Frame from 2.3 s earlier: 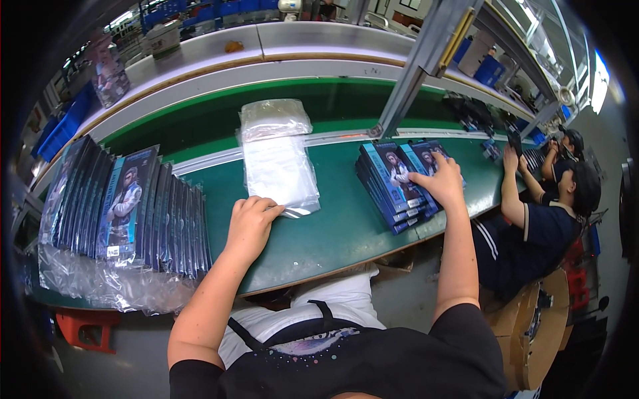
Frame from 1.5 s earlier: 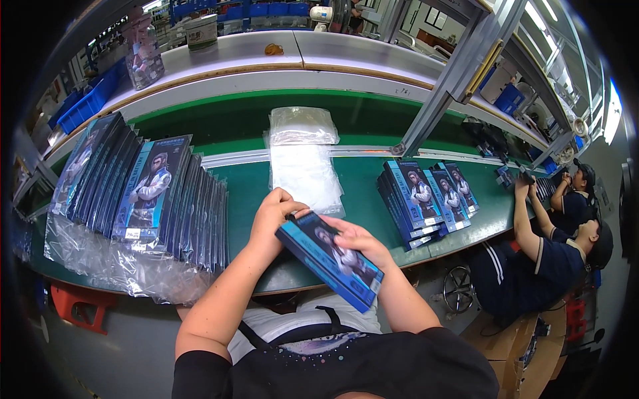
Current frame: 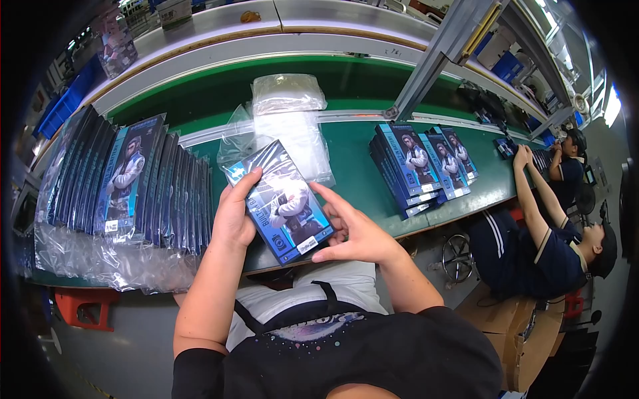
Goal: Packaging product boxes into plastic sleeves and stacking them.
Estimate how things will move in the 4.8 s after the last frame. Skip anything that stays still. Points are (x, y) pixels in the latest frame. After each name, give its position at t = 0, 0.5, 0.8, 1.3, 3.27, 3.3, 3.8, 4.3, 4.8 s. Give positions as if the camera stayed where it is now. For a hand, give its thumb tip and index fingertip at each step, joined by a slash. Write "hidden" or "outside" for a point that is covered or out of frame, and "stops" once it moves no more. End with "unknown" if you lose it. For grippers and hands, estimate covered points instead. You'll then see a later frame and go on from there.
blue product box: (282, 202) (359, 204) (316, 217) (304, 223) (120, 164) stops
clear plastic sleeve: (268, 180) (349, 203) (312, 222) (311, 228) (119, 175) stops
blue product box: (410, 158) (410, 158) (410, 158) (410, 158) (410, 158) (410, 158) (400, 154) (389, 148) (316, 236)
left hand: (266, 173)/(270, 168) (311, 219)/(329, 212) (286, 230)/(300, 196) (258, 243)/(283, 199) (127, 193)/(112, 156) (130, 196)/(115, 161) (282, 197)/(292, 189) (280, 192)/(285, 182) (277, 193)/(280, 186)
right hand: (318, 251)/(316, 188) (382, 202)/(372, 195) (332, 329)/(294, 319) (503, 381)/outside (390, 175)/(387, 171) (403, 165)/(402, 158) (381, 167)/(403, 141) (382, 162)/(404, 135) (331, 216)/(308, 199)

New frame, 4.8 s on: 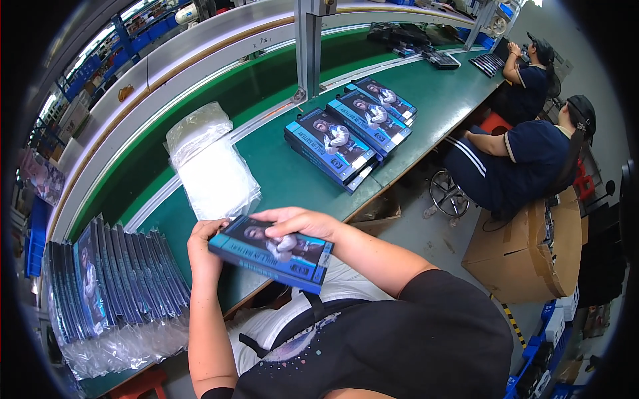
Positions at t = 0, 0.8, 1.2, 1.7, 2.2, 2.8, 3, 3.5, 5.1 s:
blue product box: (273, 251) (267, 253) (265, 245) (262, 240) (229, 246) (220, 230) (222, 211) (189, 202) hidden
clear plastic sleeve: (220, 187) (225, 188) (231, 198) (227, 197) (207, 238) (218, 234) (223, 221) (193, 218) hidden
left hand: (225, 229)/(225, 221) (210, 232)/(211, 227) (212, 241)/(213, 227) (214, 232)/(212, 228) (198, 228)/(207, 215) (196, 237)/(238, 221) (209, 237)/(229, 222) (189, 250)/(203, 215) unknown
right hand: (270, 230)/(249, 222) (259, 233)/(248, 216) (260, 228)/(255, 199) (262, 229)/(266, 224) (278, 283)/(246, 210) (226, 267)/(197, 245) (252, 333)/(207, 320) (250, 263)/(252, 270) (277, 185)/(267, 198)

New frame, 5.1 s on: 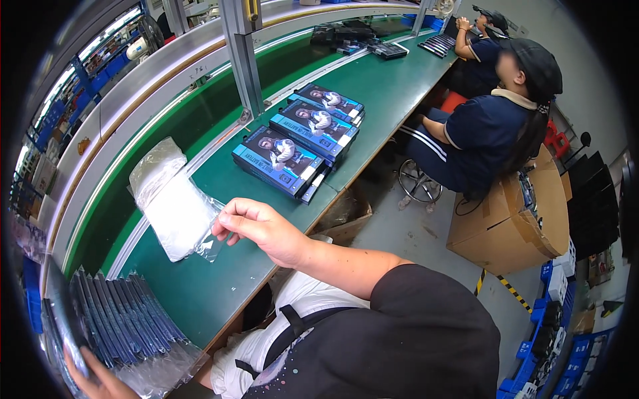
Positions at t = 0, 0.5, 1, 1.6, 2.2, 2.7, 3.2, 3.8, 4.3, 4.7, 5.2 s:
blue product box: (280, 158) (280, 158) (264, 166) (265, 212) (248, 273) (238, 273) (237, 288) (208, 237) (205, 286) (194, 317) (200, 323)
clear plastic sleeve: (187, 217) (187, 217) (187, 217) (180, 223) (184, 223) (181, 225) (188, 245) (208, 234) (208, 290) (193, 323) (199, 330)
right hand: (225, 215)/(219, 228) (242, 174)/(246, 146) (267, 191)/(259, 152) (260, 189)/(240, 211) (231, 252)/(218, 241) (231, 252)/(223, 225) (235, 262)/(243, 261) (239, 229)/(223, 223) (217, 256)/(200, 247) (235, 246)/(240, 252) (240, 259)/(245, 260)

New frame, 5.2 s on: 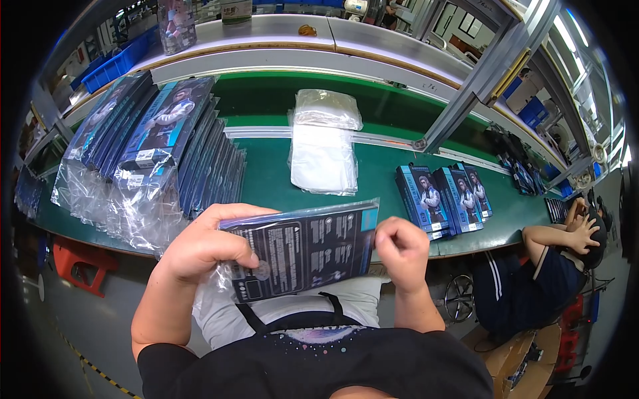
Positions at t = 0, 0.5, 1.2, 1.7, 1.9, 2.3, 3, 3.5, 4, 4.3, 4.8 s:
blue product box: (305, 249) (145, 92) (163, 113) stops
clear plastic sleeve: (293, 252) (143, 97) (156, 125) stops
blue product box: (425, 198) (425, 198) (410, 199) (423, 210) (372, 219) (347, 219) (342, 216) (342, 220) (331, 180) (379, 236) (326, 215)
clear plastic sleeve: (323, 160) (323, 160) (323, 160) (328, 160) (322, 160) (326, 156) (325, 154) (331, 170) (329, 167) (377, 233) (318, 219)
left hand: (251, 261)/(283, 222) (123, 151)/(123, 100) (304, 213)/(320, 200) (307, 183)/(317, 176) (304, 182)/(315, 175) (304, 179)/(308, 174) (298, 181)/(304, 173) (313, 208)/(313, 192) (332, 202)/(341, 200) (343, 216)/(358, 235) (284, 237)/(302, 203)
right hand: (374, 237)/(377, 241) (401, 205)/(394, 200) (388, 217)/(414, 191) (433, 189)/(425, 185) (391, 198)/(375, 192) (353, 203)/(337, 185) (347, 198)/(347, 177) (353, 207)/(360, 210) (348, 236)/(363, 175) (397, 223)/(388, 223) (387, 195)/(383, 188)

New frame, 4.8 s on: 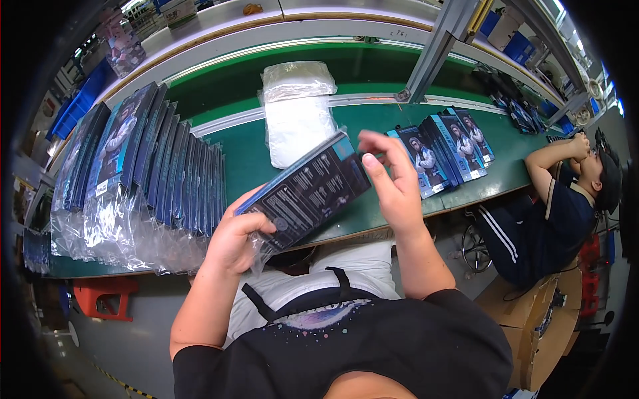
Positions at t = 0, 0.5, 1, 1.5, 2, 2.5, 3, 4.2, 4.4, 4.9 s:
blue product box: (308, 192) (114, 108) (115, 134) stops
clear plastic sleeve: (302, 198) (114, 110) (112, 151) stops
blue product box: (421, 160) (421, 160) (411, 157) (385, 167) (338, 204) (344, 199) (332, 199) (315, 144) (387, 215) (289, 265)
clear plastic sleeve: (300, 130) (300, 130) (300, 130) (305, 135) (307, 130) (305, 132) (304, 130) (310, 130) (382, 204) (285, 255)
left hand: (269, 224)/(283, 184) (106, 168)/(88, 130) (202, 178)/(201, 146) (290, 167)/(299, 159) (296, 153)/(300, 146) (284, 153)/(288, 151) (277, 163)/(280, 158) (320, 178)/(336, 177) (312, 205)/(345, 213) (258, 280)/(265, 233)
right hand: (370, 157)/(365, 150) (395, 154)/(388, 157) (392, 174)/(416, 149) (374, 180)/(394, 147) (349, 179)/(330, 164) (343, 176)/(325, 159) (332, 182)/(334, 154) (341, 207)/(359, 139) (416, 178)/(409, 162) (359, 220)/(358, 195)

